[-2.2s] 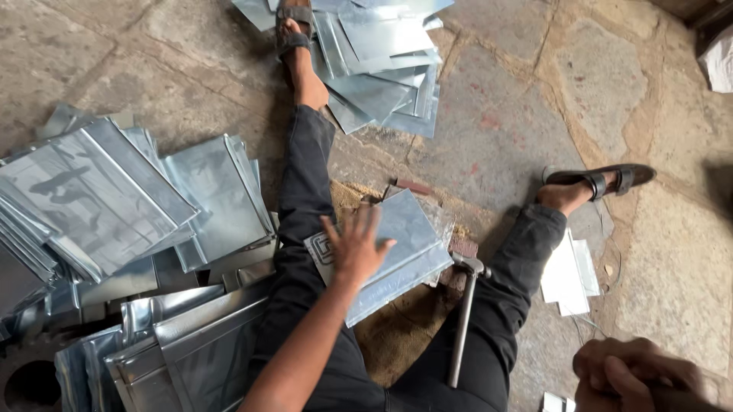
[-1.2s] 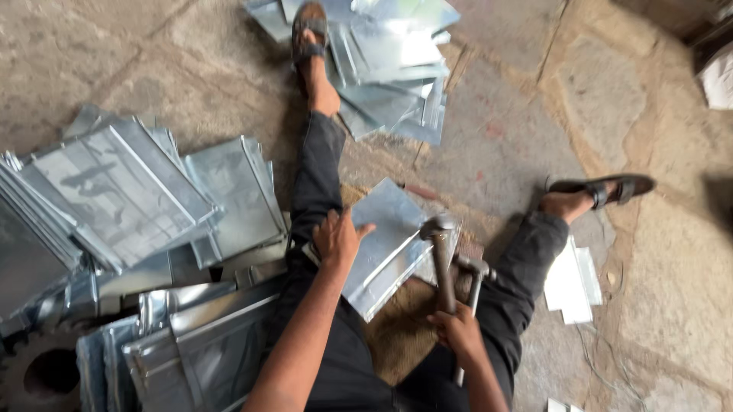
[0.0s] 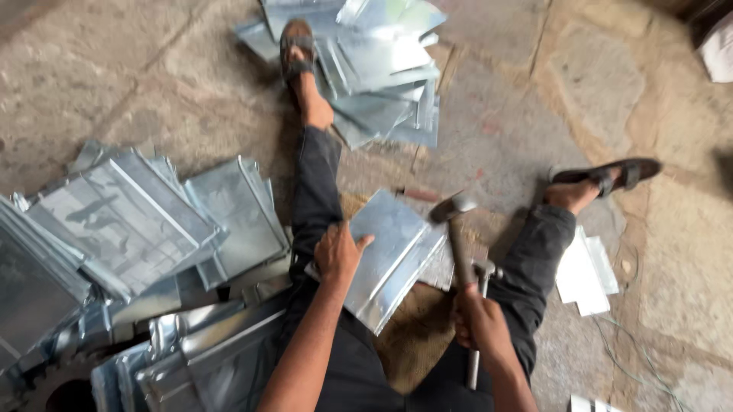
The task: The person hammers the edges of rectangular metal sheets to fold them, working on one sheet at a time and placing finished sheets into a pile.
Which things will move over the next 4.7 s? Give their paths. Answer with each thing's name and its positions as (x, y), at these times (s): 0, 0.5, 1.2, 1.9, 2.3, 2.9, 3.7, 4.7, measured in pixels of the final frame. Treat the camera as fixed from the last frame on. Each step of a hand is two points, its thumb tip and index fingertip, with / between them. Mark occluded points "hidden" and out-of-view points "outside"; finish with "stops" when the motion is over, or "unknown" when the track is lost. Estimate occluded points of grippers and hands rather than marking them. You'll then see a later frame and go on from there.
metal sheet with black logo: (381, 259) (382, 258) (381, 264) (382, 261) (383, 265) (364, 263) (392, 58) (392, 58)
wooden-handled hammer: (462, 257) (481, 252) (455, 253) (469, 258) (468, 253) (434, 304) (434, 292) (430, 259)
left hand: (371, 236)/(344, 226) (370, 239)/(343, 227) (364, 246)/(336, 236) (365, 245)/(336, 243) (364, 247)/(334, 238) (306, 247)/(309, 251) (365, 258)/(361, 248) (218, 333)/(204, 317)
right hand: (470, 286)/(459, 311) (477, 284)/(465, 307) (463, 274)/(449, 297) (472, 284)/(460, 310) (469, 275)/(459, 301) (436, 322)/(428, 348) (432, 309)/(427, 311) (420, 287)/(439, 268)

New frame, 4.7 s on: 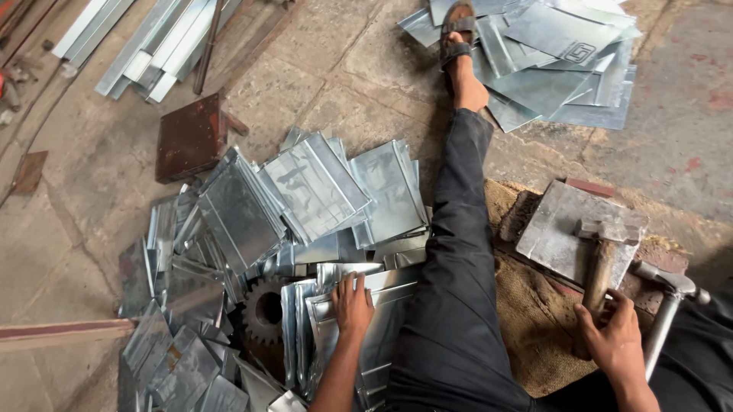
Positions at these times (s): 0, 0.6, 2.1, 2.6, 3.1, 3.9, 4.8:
plain ridged metal sheet: (376, 320) (378, 315) (529, 213) (551, 209) (555, 214) (539, 224) (579, 168)
wooden-handled hammer: (600, 278) (600, 274) (588, 326) (586, 347) (638, 359) (612, 342) (634, 313)
left hand: (369, 291)/(361, 274) (396, 303)/(387, 284) (483, 207)/(480, 207) (510, 223)/(497, 213) (533, 256)/(530, 256) (509, 252)/(481, 254) (535, 178)/(518, 176)
right hand: (577, 307)/(613, 294) (579, 300)/(616, 285) (566, 353)/(566, 343) (556, 376)/(562, 368) (584, 380)/(609, 380) (570, 367)/(596, 366) (618, 318)/(605, 324)

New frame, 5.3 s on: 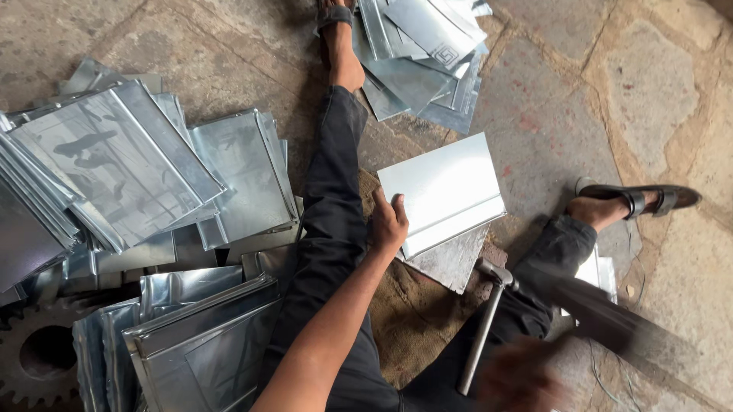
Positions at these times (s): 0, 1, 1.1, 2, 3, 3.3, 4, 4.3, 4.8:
plain ridged metal sheet: (442, 195) (447, 200) (449, 197) (453, 210) (441, 207) (437, 204) (430, 210) (430, 210) (422, 211)
wooden-handled hammer: (567, 334) (563, 358) (456, 304) (497, 295) outside (489, 297) (635, 390) (539, 297) outside
left hand: (401, 197)/(386, 188) (403, 199)/(393, 190) (404, 199)/(394, 190) (405, 200)/(397, 188) (393, 206)/(385, 197) (388, 207)/(381, 198) (387, 207)/(369, 199) (389, 207)/(369, 198) (381, 208)/(361, 200)
right hand: (480, 332)/(466, 334) (495, 317)/(489, 310) (443, 313)/(444, 319) (496, 323)/(487, 328) outside/(676, 405) (478, 327)/(486, 326) (524, 340)/(529, 341) (496, 351)/(506, 345) outside

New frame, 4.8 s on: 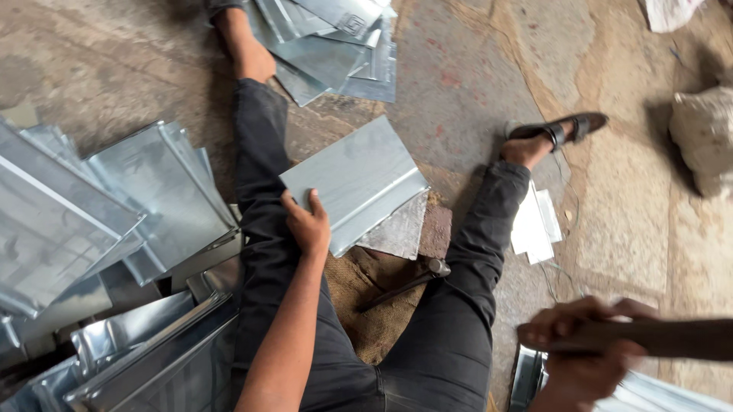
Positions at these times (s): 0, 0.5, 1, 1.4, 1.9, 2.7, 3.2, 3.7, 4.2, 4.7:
plain ridged metal sheet: (355, 184) (355, 194) (354, 195) (356, 195) (350, 189) (359, 200) (364, 183) (368, 190) (364, 195) (355, 203)
wooden-handled hammer: (653, 338) (472, 261) (476, 207) (455, 165) stops
steel-handled ball-peen hammer: (403, 287) (403, 287) (403, 287) (402, 299) (404, 291) (436, 259) (469, 256) (599, 306) (424, 268) (629, 332)
left hand: (314, 191)/(292, 188) (311, 201)/(288, 200) (307, 206)/(285, 206) (306, 204)/(284, 203) (306, 197)/(283, 194) (316, 195)/(290, 190) (324, 202)/(303, 193) (326, 202)/(302, 192) (320, 201)/(299, 191) (319, 223)/(301, 221)
right hand: (635, 344)/(606, 313) (460, 280)/(456, 274) (480, 222)/(479, 219) (437, 284)/(451, 267) (440, 287)/(449, 272) (423, 267)/(429, 276) (443, 296)/(450, 296) (501, 291)/(485, 305) (434, 294)/(425, 311) (614, 328)/(561, 303)

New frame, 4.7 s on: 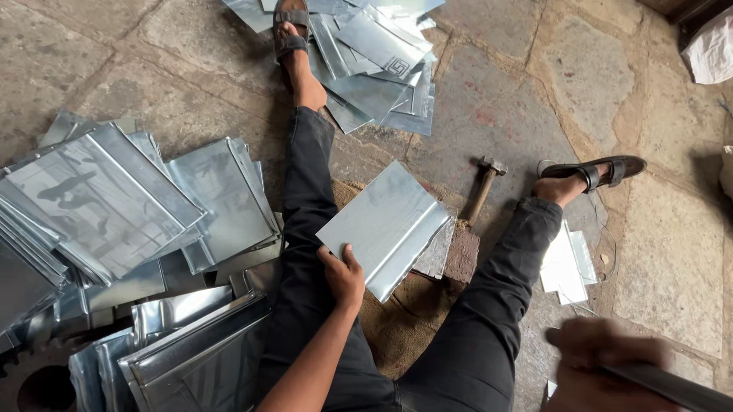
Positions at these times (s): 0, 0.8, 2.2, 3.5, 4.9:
plain ridged metal sheet: (384, 229) (381, 255) (386, 276) (381, 272) (387, 245)
steel-handled ball-peen hammer: (664, 383) (446, 309) (456, 281) (451, 266) (630, 334)
left hand: (349, 245)/(332, 242) (360, 322)/(334, 305) (384, 255)/(364, 218) (377, 255)/(357, 223) (381, 233)/(359, 203)
right hand: (643, 373)/(586, 342) (449, 333)/(441, 354) (470, 310)/(463, 323) (466, 290)/(460, 308) (565, 337)/(544, 305)

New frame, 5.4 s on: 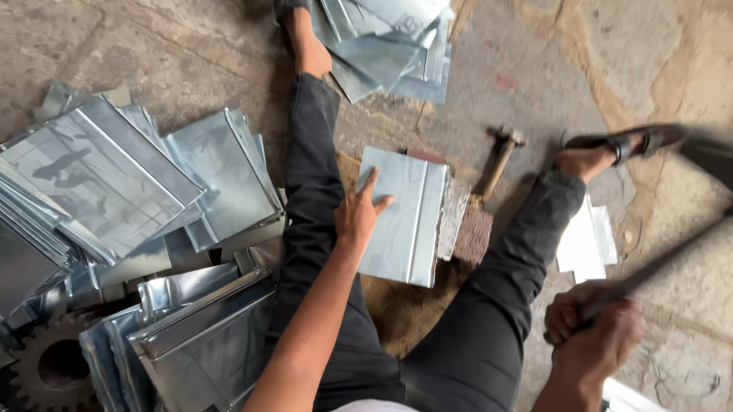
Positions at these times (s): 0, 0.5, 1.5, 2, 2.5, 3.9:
steel-handled ball-peen hammer: (664, 261) (498, 221) (684, 386) (604, 253) (472, 268) (506, 255)
left hand: (394, 202)/(373, 171) (392, 202)/(372, 172) (404, 232)/(371, 181) (397, 236)/(375, 190) (390, 234)/(376, 199) (387, 223)/(356, 204)
right hand: (622, 306)/(580, 299) (504, 269)/(487, 288) (640, 374)/(601, 345) (584, 315)/(568, 322) (483, 299)/(480, 320) (492, 286)/(484, 299)

